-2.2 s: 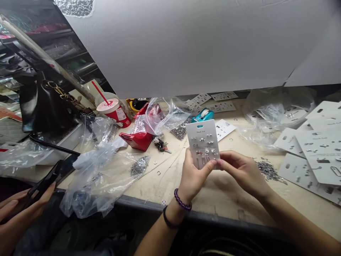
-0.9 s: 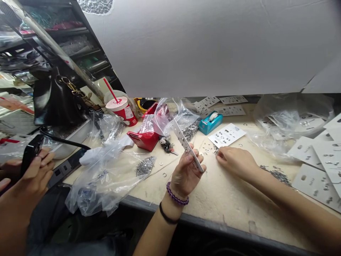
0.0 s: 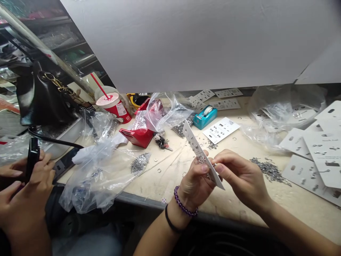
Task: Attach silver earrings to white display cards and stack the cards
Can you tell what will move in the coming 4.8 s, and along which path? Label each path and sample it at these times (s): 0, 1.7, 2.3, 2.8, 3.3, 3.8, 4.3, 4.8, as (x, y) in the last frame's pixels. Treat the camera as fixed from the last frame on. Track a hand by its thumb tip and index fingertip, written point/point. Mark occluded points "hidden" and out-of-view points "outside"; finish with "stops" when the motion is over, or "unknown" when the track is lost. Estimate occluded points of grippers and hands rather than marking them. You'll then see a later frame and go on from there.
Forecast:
white earring display card: (202, 154) (199, 145) (202, 155) (219, 150) (228, 157) (232, 182) (228, 179) (228, 179)
left hand: (209, 166)/(205, 157) (213, 158)/(210, 144) (215, 161)/(220, 148) (235, 156)/(236, 143) (229, 169)/(230, 155) (226, 184)/(224, 164) (224, 183)/(223, 165) (224, 181)/(223, 165)

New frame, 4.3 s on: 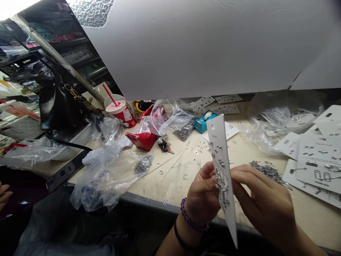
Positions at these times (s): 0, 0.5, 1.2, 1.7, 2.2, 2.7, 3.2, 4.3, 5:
white earring display card: (222, 178) (222, 178) (218, 182) (227, 186) (237, 179) (251, 182) hidden (243, 194) (226, 210)
left hand: (218, 181)/(219, 165) (218, 179)/(218, 165) (213, 173)/(219, 171) (219, 184)/(226, 179) (225, 183)/(222, 177) (233, 184)/(230, 179) (214, 165)/(209, 152) (230, 167)/(232, 176) unknown
right hand: (231, 180)/(223, 180) (231, 181)/(223, 181) (229, 183)/(221, 183) (228, 187)/(228, 195) (227, 181)/(224, 185) (233, 190)/(228, 184) unknown

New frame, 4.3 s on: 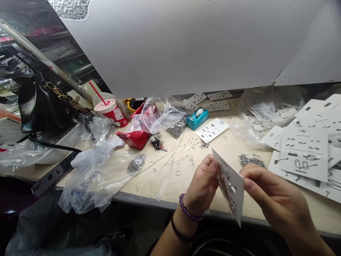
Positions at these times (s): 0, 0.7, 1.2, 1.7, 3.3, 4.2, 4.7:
white earring display card: (229, 185) (211, 201) (215, 202) (219, 203) (223, 210) (241, 185) (239, 164)
right hand: (241, 181)/(238, 184) (220, 174)/(217, 173) (217, 173)/(213, 175) (218, 175)/(217, 181) (220, 181)/(217, 182) (266, 194)/(257, 176) (262, 154)/(258, 148)

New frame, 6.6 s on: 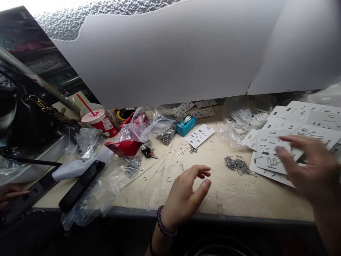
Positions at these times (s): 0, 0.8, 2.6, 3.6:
white earring display card: (200, 135) (205, 126) (183, 143) (197, 148)
left hand: (210, 182)/(211, 171) (197, 167)/(196, 157) (180, 157)/(184, 156) (194, 165)/(198, 164)
right hand: (275, 151)/(275, 138) (213, 134)/(211, 131) (231, 155)/(233, 161) (200, 162)/(198, 163)

